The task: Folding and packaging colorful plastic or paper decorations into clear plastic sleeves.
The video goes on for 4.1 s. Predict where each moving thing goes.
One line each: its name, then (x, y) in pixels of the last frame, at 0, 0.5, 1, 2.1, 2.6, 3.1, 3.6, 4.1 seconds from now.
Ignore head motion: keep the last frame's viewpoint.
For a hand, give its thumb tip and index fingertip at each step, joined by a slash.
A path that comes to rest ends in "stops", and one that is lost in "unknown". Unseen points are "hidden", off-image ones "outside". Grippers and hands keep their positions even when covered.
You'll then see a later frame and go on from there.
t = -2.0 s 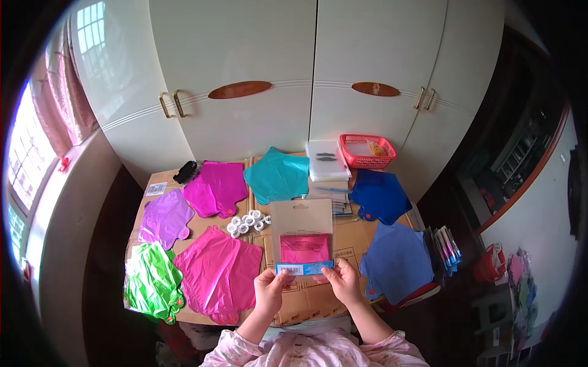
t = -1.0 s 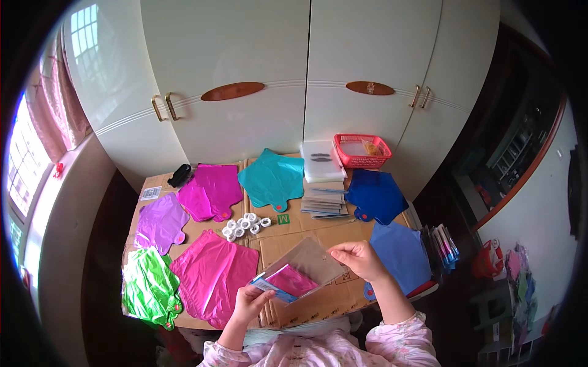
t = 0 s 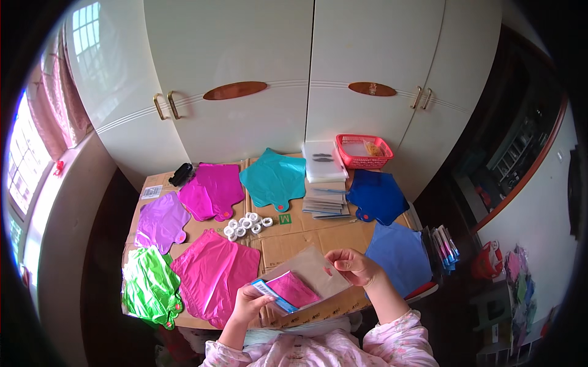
clear sleeve with card and folded pink balloons: (300, 280) (300, 264) (297, 262) (299, 259) stops
thin white straw: hidden hidden hidden hidden hidden (345, 198) (312, 302) (320, 288)
left hand: (272, 298)/(273, 292) (278, 291)/(272, 282) (290, 294)/(296, 284) (296, 290)/(300, 281) (292, 287)/(299, 278) (295, 289)/(295, 283) (295, 286)/(293, 282) (294, 292)/(294, 285)
right hand: (336, 264)/(325, 260) (321, 249)/(317, 247) (303, 239)/(302, 233) (349, 199)/(350, 194) (347, 199)/(349, 196) (357, 215)/(356, 211) (321, 324)/(318, 320) (314, 310)/(317, 303)

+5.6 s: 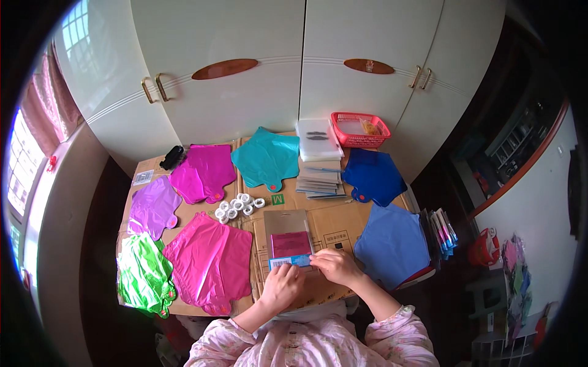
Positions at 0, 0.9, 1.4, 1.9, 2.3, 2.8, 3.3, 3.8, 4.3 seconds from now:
clear sleeve with card and folded pink balloons: (288, 239) (288, 240) (288, 241) (289, 242) (288, 242) (296, 240) (386, 215) (444, 225) (443, 222)
left hand: (296, 282)/(298, 274) (309, 272)/(308, 268) (234, 260)/(233, 261) (272, 271)/(269, 269) (270, 267)/(262, 262) (280, 265)/(278, 263) (288, 257)/(298, 257) (281, 268)/(289, 268) (255, 326)/(258, 321)
right hand: (319, 263)/(313, 261) (323, 268)/(312, 259) (313, 268)/(314, 263) (313, 266)/(314, 260) (310, 263)/(311, 238) (315, 265)/(313, 266) (399, 244)/(398, 248) (455, 238)/(456, 238) (442, 239)/(448, 237)

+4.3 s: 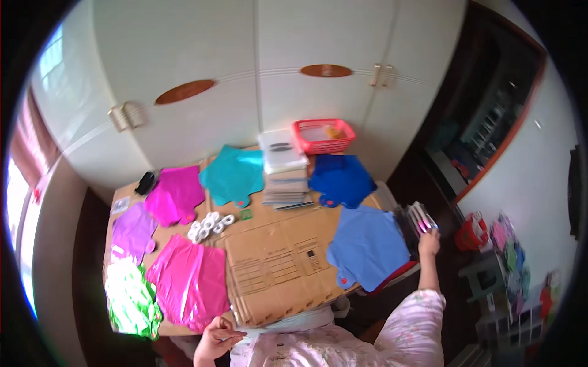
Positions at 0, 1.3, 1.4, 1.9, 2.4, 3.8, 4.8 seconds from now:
pink foil star balloon: (188, 279) (188, 279) (188, 279) (192, 277) (188, 276) (188, 276) (241, 227)
left hand: (241, 338)/(242, 333) (218, 364)/(222, 365) (209, 358)/(213, 358) (202, 362)/(204, 361) (179, 316)/(178, 313) (191, 316)/(182, 308) (202, 322)/(183, 286)
right hand: (424, 234)/(430, 232) (209, 304)/(203, 295) (197, 320)/(190, 308) (189, 315)/(191, 311) (189, 311)/(192, 305) (185, 307)/(188, 303) (281, 289)/(276, 281)

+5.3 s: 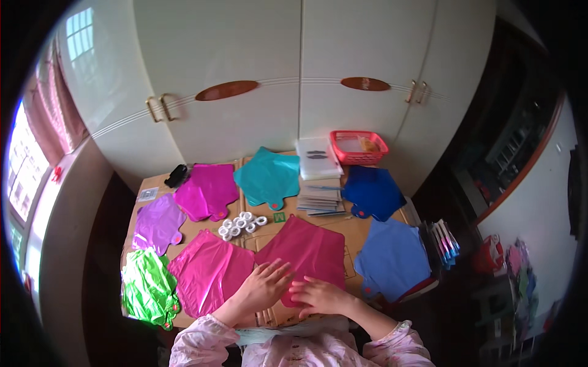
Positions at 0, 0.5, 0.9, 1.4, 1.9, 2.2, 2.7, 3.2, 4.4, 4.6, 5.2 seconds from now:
light blue foil star balloon: (392, 258) (392, 258) (398, 255) (396, 257) (456, 238) (455, 199) (407, 176) (378, 191) (377, 191) (381, 192) (424, 199)
dark blue foil star balloon: (373, 193) (373, 193) (373, 193) (373, 193) (373, 193) (373, 193) (373, 193) hidden (354, 199) (356, 199) (427, 180)
left hand: (285, 293)/(291, 272) (297, 291)/(303, 271) (354, 280)/(367, 266) (356, 282)/(367, 275) (359, 295)/(373, 281) (360, 296)/(373, 281) (356, 297)/(371, 280) (338, 288)/(343, 274) (350, 215)/(351, 203) (351, 214)/(350, 207) (350, 217)/(358, 208)
right hand: (300, 309)/(298, 296) (366, 274)/(368, 272) (369, 269)/(373, 269) (381, 266)/(382, 265) (493, 223)/(497, 224) (492, 168)/(493, 164) (382, 185)/(383, 186) (355, 204)/(357, 202) (352, 193)/(354, 194) (357, 192)/(358, 193) (449, 176)/(452, 176)

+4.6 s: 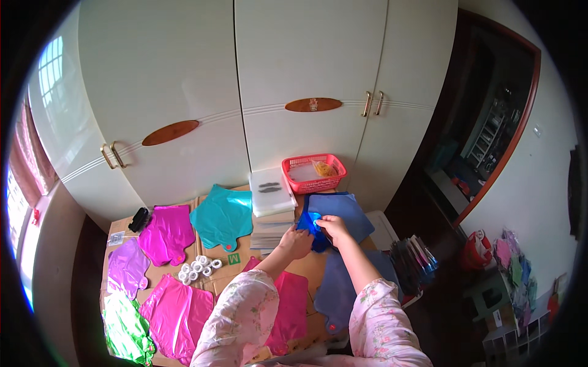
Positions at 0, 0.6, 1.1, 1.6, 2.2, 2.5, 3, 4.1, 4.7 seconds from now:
light blue foil star balloon: (342, 217) (390, 216) (322, 158) (229, 213) (234, 213) (239, 206) (256, 171) (181, 230) (185, 224)
dark blue foil star balloon: (314, 228) (391, 197) (308, 135) (197, 214) (200, 213) (207, 202) hidden (150, 234) (157, 218)
teal foil star balloon: (222, 217) (222, 217) (222, 217) (220, 220) (217, 224) (215, 226) (247, 160) (144, 243) (155, 232)
magenta foil star balloon: (166, 235) (166, 235) (166, 235) (166, 235) (166, 235) (166, 235) (166, 235) (166, 235) (171, 246)
left hand: (309, 246)/(309, 238) (309, 249)/(317, 238) (271, 232)/(272, 217) (193, 247)/(193, 240) (208, 248)/(210, 241) (214, 247)/(216, 240) (211, 249)/(212, 242) (160, 268)/(160, 264) (166, 258)/(161, 250)
right hand: (315, 221)/(317, 221) (414, 191)/(417, 190) (294, 171)/(286, 171) (221, 244)/(223, 244) (222, 240)/(224, 236) (226, 227)/(230, 226) (261, 138)/(262, 134) (170, 259)/(173, 259) (172, 239)/(175, 239)

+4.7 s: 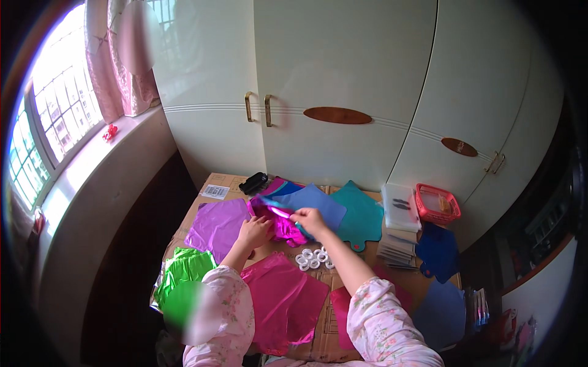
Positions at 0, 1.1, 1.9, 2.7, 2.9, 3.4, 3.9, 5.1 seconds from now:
light blue foil star balloon: (311, 207) (241, 217) (242, 222) (240, 222) (242, 220) (225, 240) (204, 268) (204, 285)
dark blue foil star balloon: (285, 191) (211, 216) (210, 225) (208, 222) (213, 211) (199, 236) (181, 270) (172, 297)
teal foil star balloon: (274, 203) (201, 219) (198, 236) (198, 234) (214, 209) (271, 130) hidden (166, 305)
lilac foil star balloon: (219, 226) (219, 226) (219, 226) (209, 243) (218, 243) (265, 170) (175, 249) (194, 316)
left hand: (274, 233)/(271, 222) (217, 256)/(212, 242) (217, 269)/(196, 247) (215, 254)/(213, 252) (216, 254)/(203, 239) (219, 254)/(206, 237) (196, 300)/(186, 276) (195, 328)/(194, 323)
right hand: (291, 216)/(292, 217) (232, 251)/(233, 250) (227, 247)/(227, 245) (226, 248)/(231, 246) (230, 241)/(233, 237) (294, 157)/(296, 160) (202, 304)/(201, 303) (203, 321)/(202, 316)

